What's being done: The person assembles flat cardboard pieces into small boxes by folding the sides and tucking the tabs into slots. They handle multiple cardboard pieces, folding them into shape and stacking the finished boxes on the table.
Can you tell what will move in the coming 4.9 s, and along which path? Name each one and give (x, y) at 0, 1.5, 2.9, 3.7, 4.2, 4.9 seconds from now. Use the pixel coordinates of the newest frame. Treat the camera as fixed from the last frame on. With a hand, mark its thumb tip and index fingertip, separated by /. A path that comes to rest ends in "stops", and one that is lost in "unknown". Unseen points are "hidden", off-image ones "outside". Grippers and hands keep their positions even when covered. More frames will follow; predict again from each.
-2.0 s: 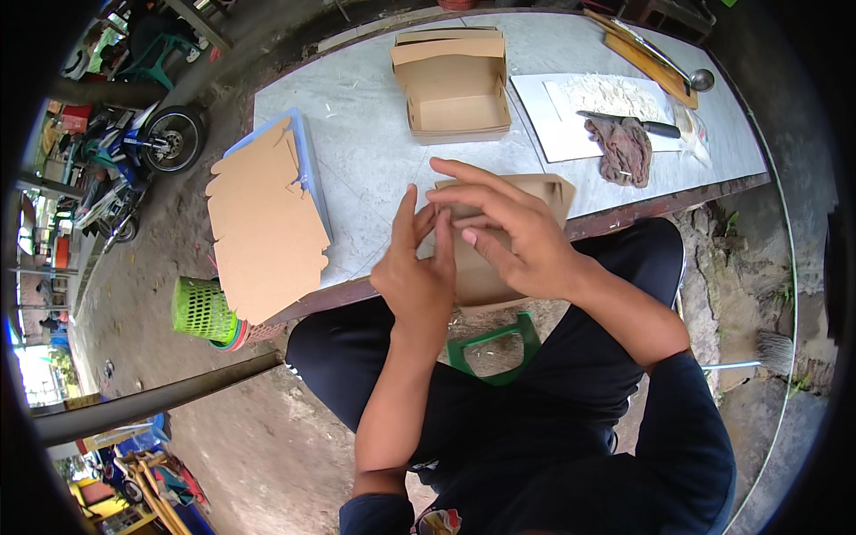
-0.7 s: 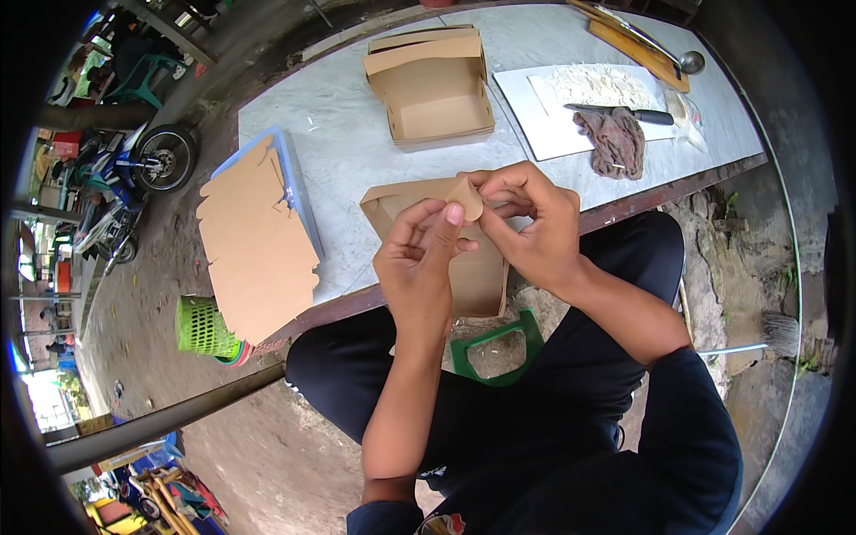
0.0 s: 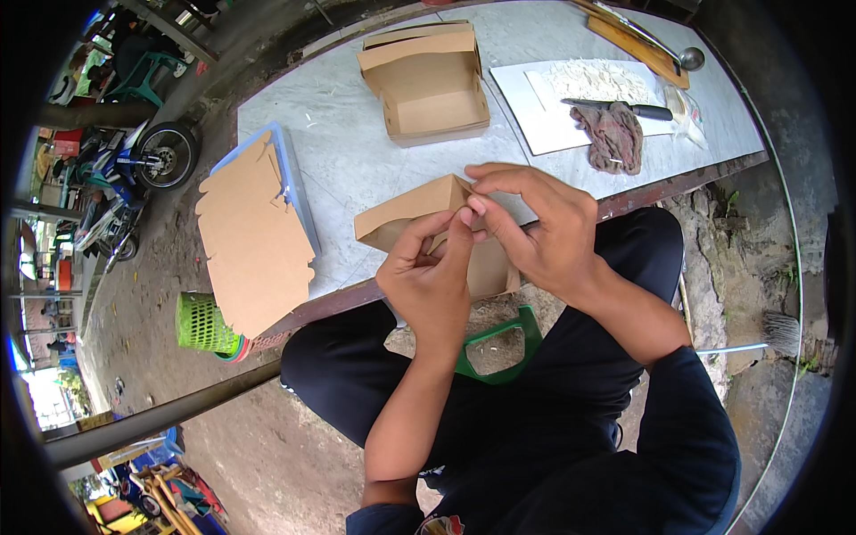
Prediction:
brown cardboard clamshell box: (441, 234) (446, 229) (417, 216) (431, 233) (429, 238) (437, 227)
left hand: (465, 215)/(458, 208) (469, 222)/(463, 210) (458, 225)/(456, 210) (457, 235)/(455, 215) (455, 238)/(462, 217) (457, 238)/(468, 223)
right hand: (481, 199)/(484, 185) (486, 210)/(493, 197) (486, 230)/(482, 214) (493, 238)/(493, 222) (497, 233)/(494, 218) (506, 234)/(508, 216)

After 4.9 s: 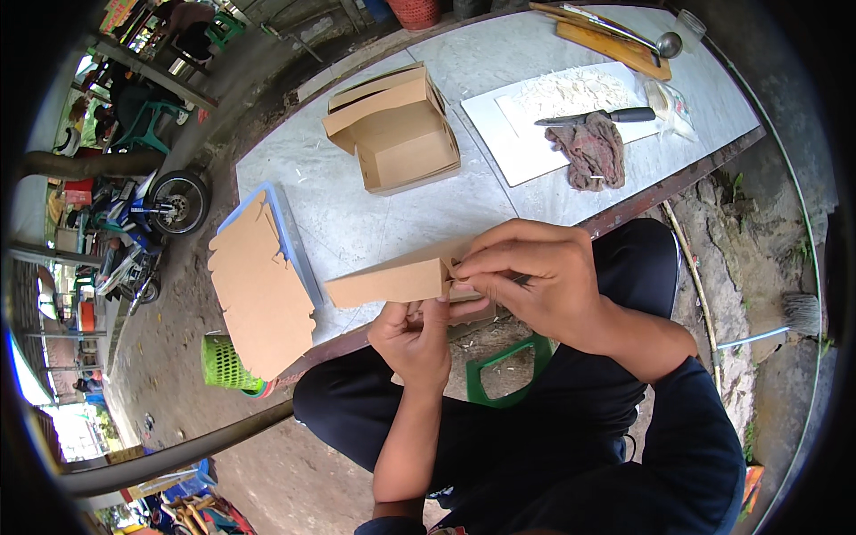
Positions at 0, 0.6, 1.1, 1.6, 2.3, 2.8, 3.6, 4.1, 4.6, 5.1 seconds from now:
brown cardboard clamshell box: (408, 281) (403, 287) (413, 300) (421, 292) (407, 283) (389, 287) (410, 282) (414, 259) (438, 241) (455, 244)
left hand: (431, 286)/(441, 270) (433, 292)/(438, 278) (442, 295)/(440, 282) (437, 290)/(441, 278) (434, 286)/(436, 268) (421, 280)/(411, 259) (382, 282)/(398, 277) (435, 270)/(429, 255) (388, 268)/(387, 237) (438, 290)/(388, 241)
right hand: (470, 282)/(468, 265) (472, 288)/(469, 275) (468, 290)/(463, 275) (466, 288)/(468, 276) (460, 285)/(451, 270) (450, 282)/(419, 273) (438, 318)/(410, 280) (444, 266)/(437, 218) (476, 208)/(462, 189) (476, 199)/(481, 172)

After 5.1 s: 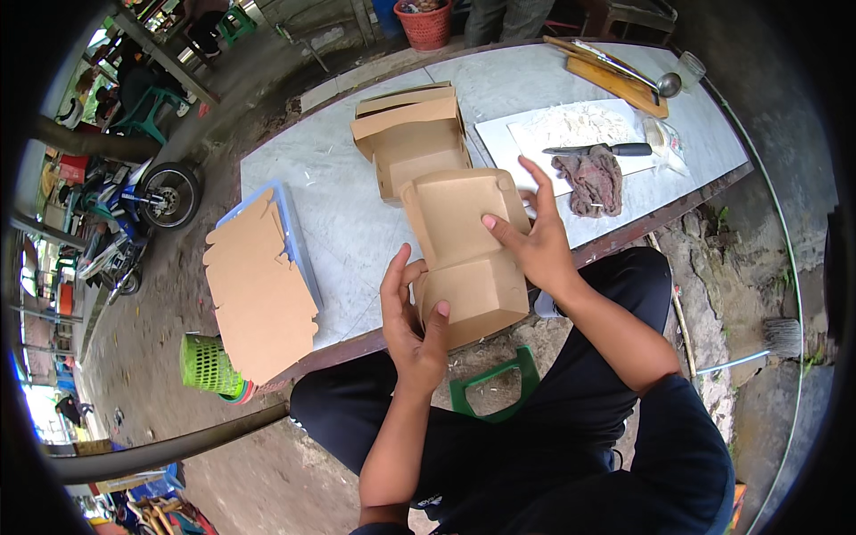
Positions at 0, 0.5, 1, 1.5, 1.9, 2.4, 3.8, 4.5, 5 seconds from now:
brown cardboard clamshell box: (467, 257) (459, 276) (466, 253) (385, 259) (392, 255) (394, 264) (391, 268) (342, 220) (344, 186)
nested brown cardboard boxes: (412, 136) (412, 136) (412, 136) (412, 136) (415, 148) (448, 108) (439, 135) stops
left hand: (450, 299)/(403, 249) (447, 305)/(395, 255) (444, 310)/(424, 249) (368, 284)/(358, 272) (362, 270)/(341, 260) (357, 273)/(343, 259) (369, 307)/(333, 271) (319, 268)/(282, 254) (252, 343)/(226, 342)
right hand: (488, 216)/(493, 191) (480, 277)/(473, 257) (487, 262)/(481, 233) (494, 211)/(499, 162) (458, 121)/(451, 98) (527, 68)/(528, 53) (409, 223)/(412, 170) (371, 193)/(391, 193) (349, 248)/(367, 206)

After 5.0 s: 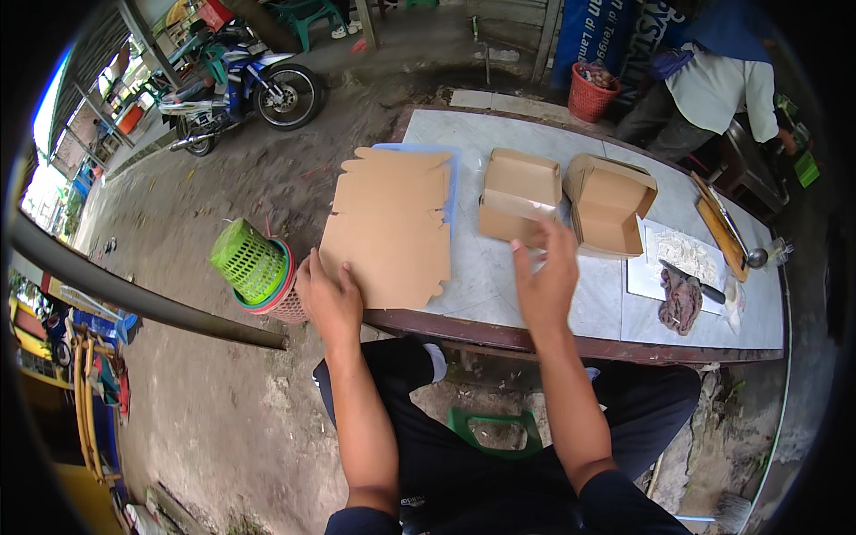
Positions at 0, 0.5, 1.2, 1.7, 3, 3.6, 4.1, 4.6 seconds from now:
flat die-cut cardboard box blank: (389, 227) (396, 223) (442, 141) (522, 291) (538, 296) (537, 294) (542, 299) (533, 299)
left hand: (341, 265)/(315, 248) (349, 265)/(328, 250) (421, 268)/(420, 210) (371, 279)/(435, 241) (541, 350)/(545, 340) (536, 331)/(550, 303) (561, 337)/(570, 311) (555, 343)/(563, 308)
right hand: (508, 243)/(537, 221) (447, 244)/(461, 239) (574, 280)/(578, 267) (588, 385)/(577, 380) (583, 326)/(586, 311) (583, 348)/(578, 328) (603, 361)/(607, 329) (598, 342)/(602, 333)

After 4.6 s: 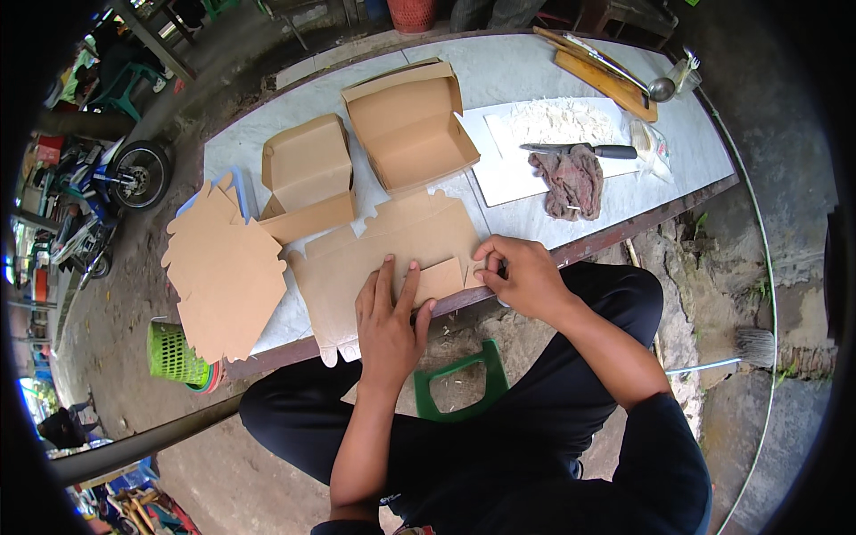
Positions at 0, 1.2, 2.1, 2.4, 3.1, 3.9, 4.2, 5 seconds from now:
flat die-cut cardboard box blank: (385, 267) (403, 295) (408, 306) (407, 314) (401, 318) (406, 313) (403, 311) (407, 285)
left hand: (430, 304)/(416, 265) (426, 277)/(405, 222) (425, 280)/(405, 240) (427, 290)/(428, 254) (467, 325)/(441, 269) (419, 312)/(391, 239) (415, 312)/(395, 243) (400, 299)/(364, 243)
right hand: (483, 276)/(483, 263) (463, 271)/(459, 228) (460, 270)/(454, 226) (461, 272)/(456, 230) (472, 280)/(462, 260) (453, 265)/(431, 236) (456, 261)/(439, 254) (460, 236)/(463, 226)

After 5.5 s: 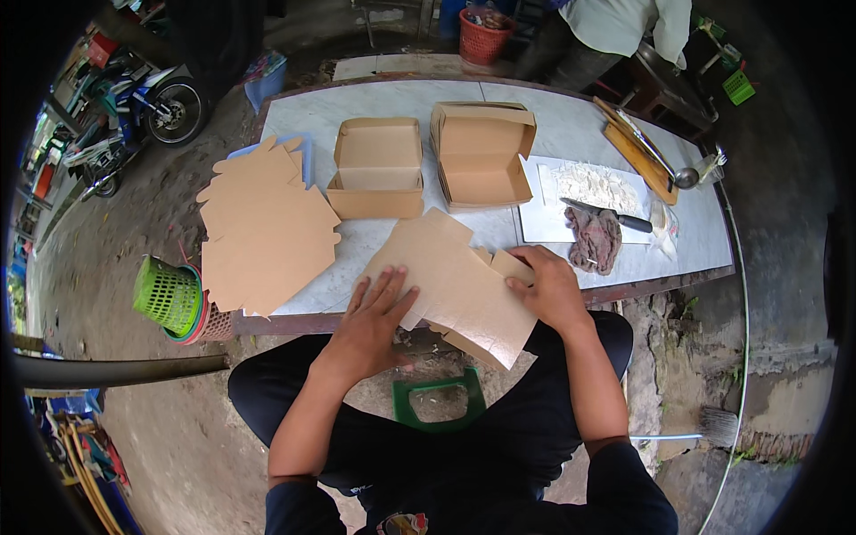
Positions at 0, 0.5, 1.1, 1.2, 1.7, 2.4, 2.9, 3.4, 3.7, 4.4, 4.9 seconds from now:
flat die-cut cardboard box blank: (448, 285) (458, 306) (461, 307) (460, 307) (466, 310) (464, 312) (455, 316) (453, 315) (451, 310) (454, 314) (456, 298)
left hand: (405, 355)/(415, 286) (408, 362)/(425, 330) (428, 331)/(429, 282) (425, 328)/(425, 276) (430, 330)/(424, 274) (421, 315)/(407, 267) (383, 372)/(378, 318) (381, 351)/(380, 334) (386, 342)/(381, 301) (388, 341)/(378, 287) (378, 319)/(373, 310)
right hand: (511, 281)/(515, 257) (449, 276)/(460, 237) (443, 279)/(455, 243) (443, 279)/(457, 245) (445, 282)/(443, 248) (451, 299)/(437, 268) (413, 264)/(423, 245) (407, 269)/(408, 241) (409, 266)/(406, 236) (413, 289)/(395, 269) (453, 263)/(446, 222)

